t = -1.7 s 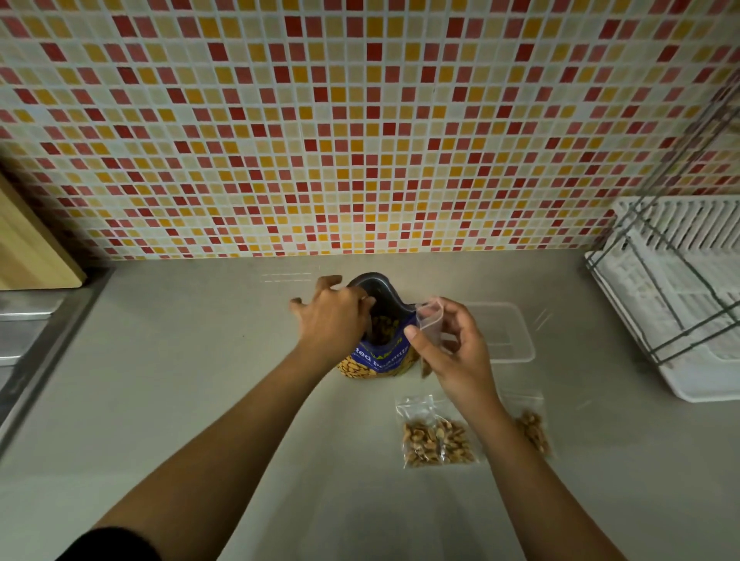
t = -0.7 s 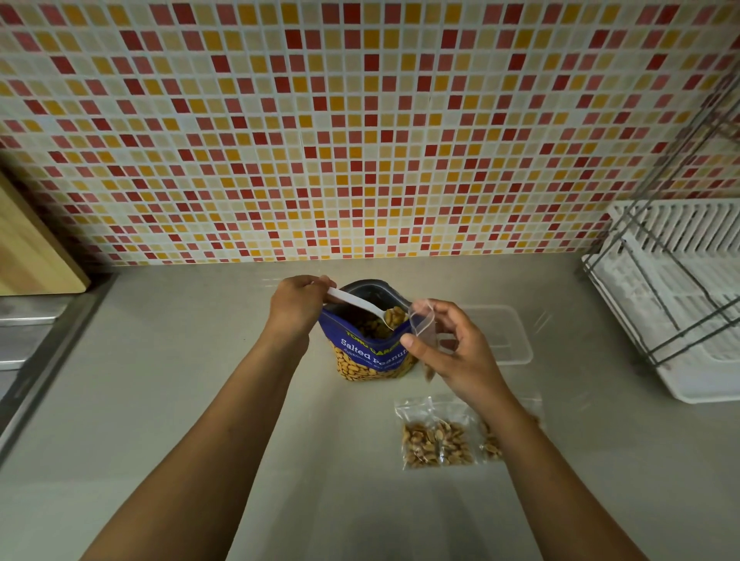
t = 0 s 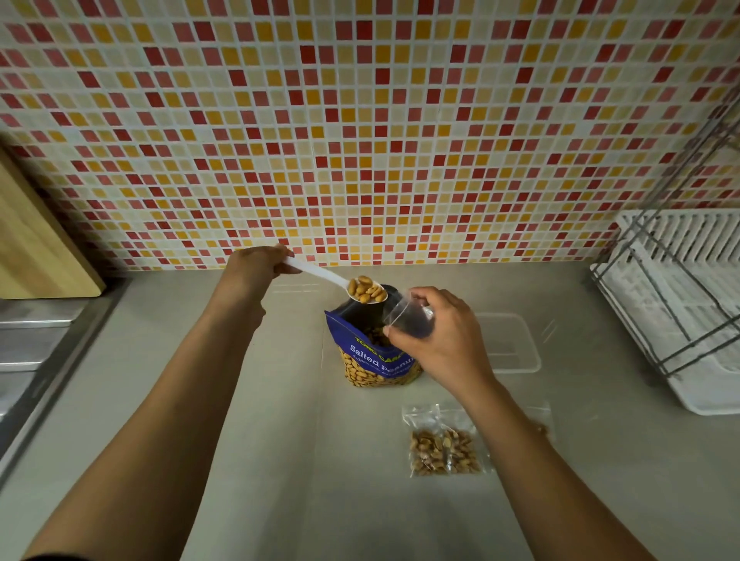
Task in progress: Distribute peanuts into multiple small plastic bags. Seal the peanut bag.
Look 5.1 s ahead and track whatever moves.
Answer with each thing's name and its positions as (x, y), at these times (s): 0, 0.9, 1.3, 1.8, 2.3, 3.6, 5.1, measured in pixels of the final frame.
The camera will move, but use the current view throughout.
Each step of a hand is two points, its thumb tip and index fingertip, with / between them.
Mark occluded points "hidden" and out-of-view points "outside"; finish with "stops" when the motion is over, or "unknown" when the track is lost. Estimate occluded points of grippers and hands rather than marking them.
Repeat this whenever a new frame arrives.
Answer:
white plastic spoon: (331, 276) (334, 243) (330, 297) (338, 312) (338, 312) (344, 316) (299, 355)
small zip bag of peanuts: (407, 320) (416, 327) (424, 318) (388, 317) (401, 402) (388, 453) (388, 453)
left hand: (286, 243)/(280, 242) (298, 205)/(315, 214) (345, 297)/(335, 280) (368, 337)/(380, 329) (387, 422)/(388, 430) (321, 282)/(323, 292) (314, 372)/(306, 350)
right hand: (385, 329)/(409, 290) (401, 302)/(429, 297) (408, 278)/(435, 293) (389, 287)/(400, 286) (414, 380)/(414, 376) (437, 319)/(429, 304) (436, 319)/(433, 309)

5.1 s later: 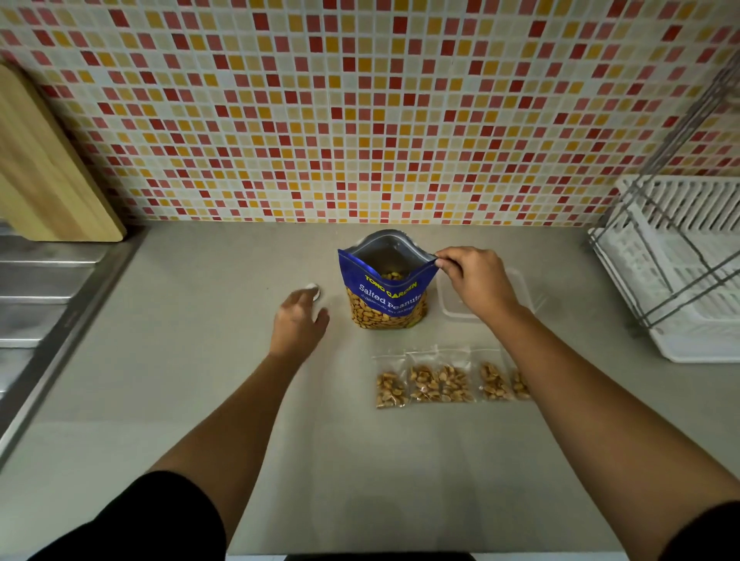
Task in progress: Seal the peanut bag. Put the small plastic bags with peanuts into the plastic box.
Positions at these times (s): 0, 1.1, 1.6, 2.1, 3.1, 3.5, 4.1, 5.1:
blue salted peanuts pouch: (387, 287) (387, 287) (391, 290) (389, 284) (383, 273) (378, 233) (377, 213) (378, 216)
white plastic spoon: (311, 294) (311, 313) stops
left hand: (325, 307)/(318, 288) (394, 262)/(395, 242) (420, 253)/(417, 251) (359, 249)/(356, 245) (372, 303)/(345, 286) (364, 263)/(342, 249) (365, 243)/(337, 230) (374, 357)/(371, 355)
right hand: (439, 259)/(437, 252) (438, 264)/(438, 260) (438, 267)/(441, 267) (436, 264)/(442, 264) (386, 299)/(409, 274) (384, 260)/(409, 236) (382, 240)/(410, 213) (402, 354)/(399, 349)

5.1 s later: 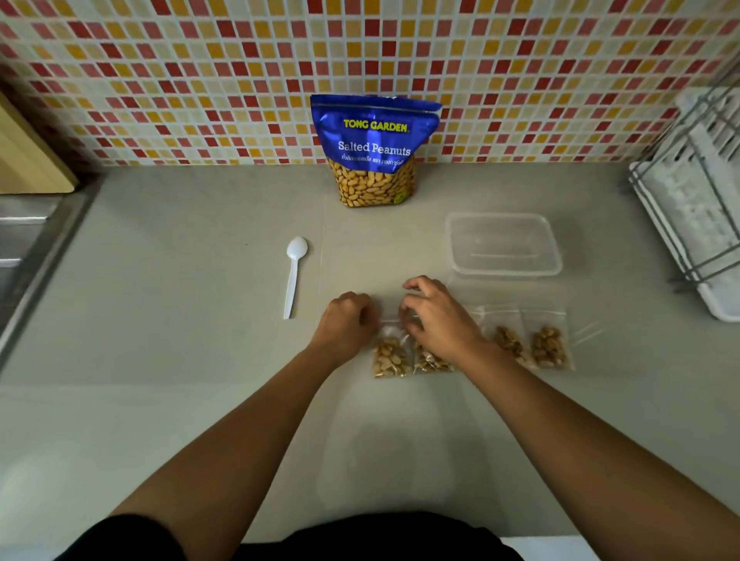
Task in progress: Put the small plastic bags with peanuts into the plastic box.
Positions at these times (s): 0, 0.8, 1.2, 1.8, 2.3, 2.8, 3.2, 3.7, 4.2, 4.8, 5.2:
small zip bag of peanuts: (391, 349) (393, 314) (389, 315) (364, 322) (316, 350) stops
small zip bag of peanuts: (429, 357) (429, 357) (429, 357) (429, 357) (429, 357) (429, 357) (433, 345) (402, 324) (395, 323) (354, 340) (348, 352)
left hand: (372, 323)/(369, 320) (387, 287)/(388, 287) (383, 279)/(382, 283) (347, 301)/(341, 297) (313, 353)/(295, 346) (387, 319)/(384, 301) (409, 324)/(409, 318) (400, 304)/(400, 300) (380, 300)/(379, 302) (346, 351)/(333, 340) (335, 340)/(321, 339)
right hand: (405, 319)/(401, 313) (397, 284)/(394, 288) (395, 279)/(393, 284) (380, 284)/(377, 294) (338, 319)/(341, 320) (435, 309)/(428, 293) (442, 319)/(439, 308) (411, 303)/(412, 299) (406, 299)/(402, 301) (376, 308)/(375, 311) (372, 322)/(375, 315)

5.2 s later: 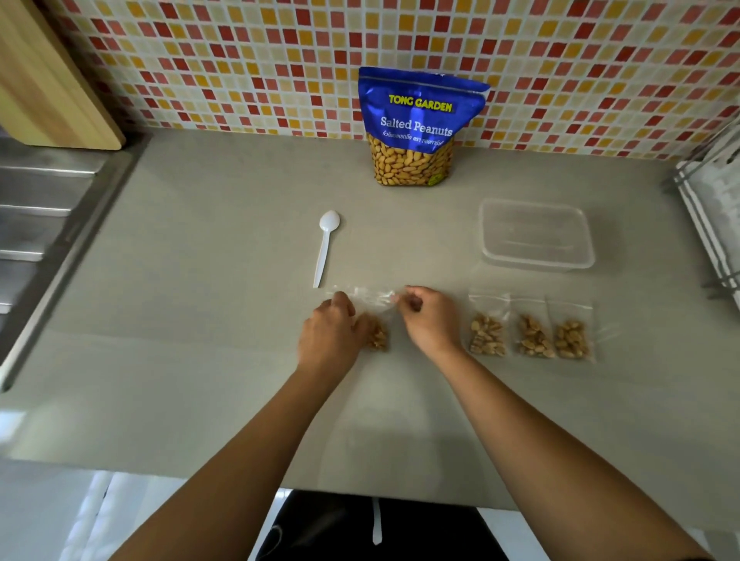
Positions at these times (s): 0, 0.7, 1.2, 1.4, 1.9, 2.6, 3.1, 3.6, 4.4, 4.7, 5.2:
small zip bag of peanuts: (488, 326) (507, 323) (472, 316) (458, 306) (445, 303) (416, 322) stops
small zip bag of peanuts: (532, 329) (532, 329) (532, 329) (532, 329) (532, 329) (532, 329) (532, 329) (530, 323) (472, 276) (466, 270) (460, 289)
left hand: (363, 310)/(348, 309) (473, 304)/(478, 294) (446, 289)/(449, 287) (443, 290)/(444, 287) (417, 284)/(415, 288) (409, 316)/(390, 304) (485, 295)/(478, 286) (512, 296)/(512, 295) (464, 258)/(460, 260) (435, 249)/(429, 254) (444, 307)/(440, 288)
right hand: (398, 297)/(401, 291) (505, 301)/(506, 294) (468, 289)/(471, 285) (452, 287)/(454, 284) (445, 280)/(445, 282) (423, 297)/(422, 294) (542, 301)/(543, 289) (547, 296)/(545, 294) (474, 259)/(471, 259) (475, 252)/(472, 251) (473, 259)/(474, 260)

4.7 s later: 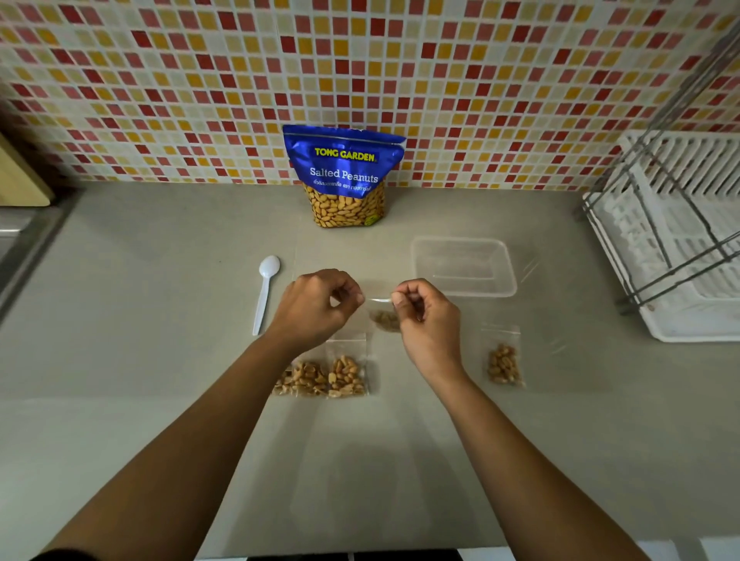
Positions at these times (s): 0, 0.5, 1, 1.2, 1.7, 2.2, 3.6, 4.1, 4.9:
small zip bag of peanuts: (386, 313) (387, 330) (379, 362) (380, 370) stops
small zip bag of peanuts: (503, 357) (503, 357) (503, 357) (503, 357) (499, 355) (459, 347) (404, 344) (408, 365) (405, 366)
clear plastic box: (462, 270) (462, 270) (462, 270) (462, 270) (462, 270) (462, 270) (462, 270) (462, 270) (407, 266)
clear plastic lid: (464, 266) (464, 266) (464, 266) (464, 266) (464, 266) (464, 266) (464, 266) (464, 266) (408, 262)
left hand: (359, 293)/(356, 298) (377, 348)/(373, 328) (376, 356)/(353, 351) (411, 337)/(400, 328) (489, 329)/(481, 319) (444, 318)/(442, 311) (400, 360)/(395, 342) (406, 363)/(383, 350) (361, 276)/(350, 256)
right hand: (398, 293)/(394, 293) (400, 298)/(400, 300) (401, 330)/(403, 326) (453, 317)/(452, 313) (514, 335)/(517, 337) (466, 317)/(463, 317) (423, 319)/(418, 323) (439, 337)/(438, 327) (455, 282)/(450, 273)

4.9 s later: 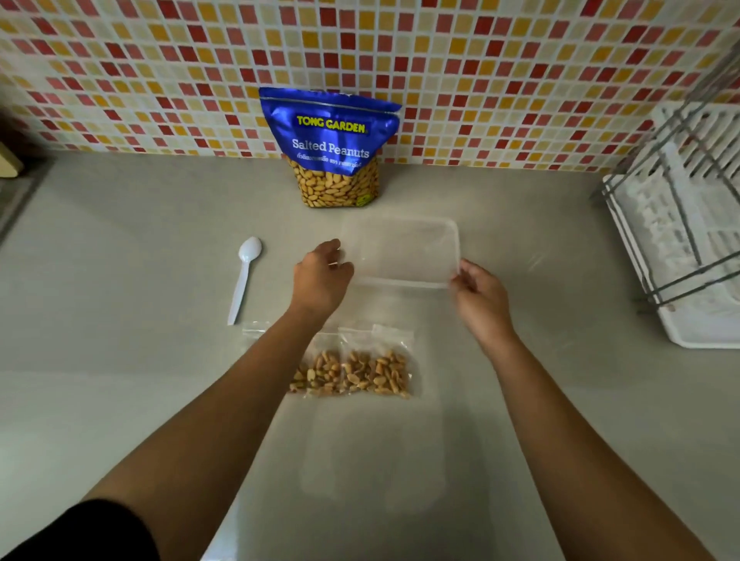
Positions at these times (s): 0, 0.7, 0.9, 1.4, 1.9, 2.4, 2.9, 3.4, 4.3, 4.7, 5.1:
small zip bag of peanuts: (258, 335) (258, 335) (258, 335) (258, 335) (258, 335) (258, 335) (258, 335) (258, 335) (251, 367) (257, 306) (305, 274)
small zip bag of peanuts: (360, 362) (360, 362) (360, 362) (360, 362) (360, 362) (360, 362) (360, 362) (360, 362) (368, 361) (382, 300) (345, 272)
small zip bag of peanuts: (393, 364) (393, 364) (393, 364) (393, 364) (393, 364) (403, 347) (360, 270) (358, 274) stops
clear plastic box: (400, 254) (340, 268) stops
clear plastic lid: (401, 250) (339, 235) (369, 224) (454, 264) (445, 279) stops
left hand: (347, 265)/(337, 242) (276, 245)/(268, 225) (287, 217)/(288, 198) (284, 277)/(275, 246) (274, 276)/(277, 267) (276, 277)/(277, 269) (274, 277)/(276, 270) (276, 276)/(277, 262) (259, 370)/(255, 349) (253, 296)/(258, 275) (294, 263)/(302, 254)
right hand: (452, 275)/(448, 263) (394, 259)/(411, 239) (415, 223)/(443, 194) (470, 290)/(496, 271) (421, 338)/(449, 330) (406, 341)/(417, 325) (357, 265)/(359, 261) (359, 278)/(364, 272) (360, 380)/(369, 350) (366, 310)/(371, 277) (346, 281)/(350, 250)

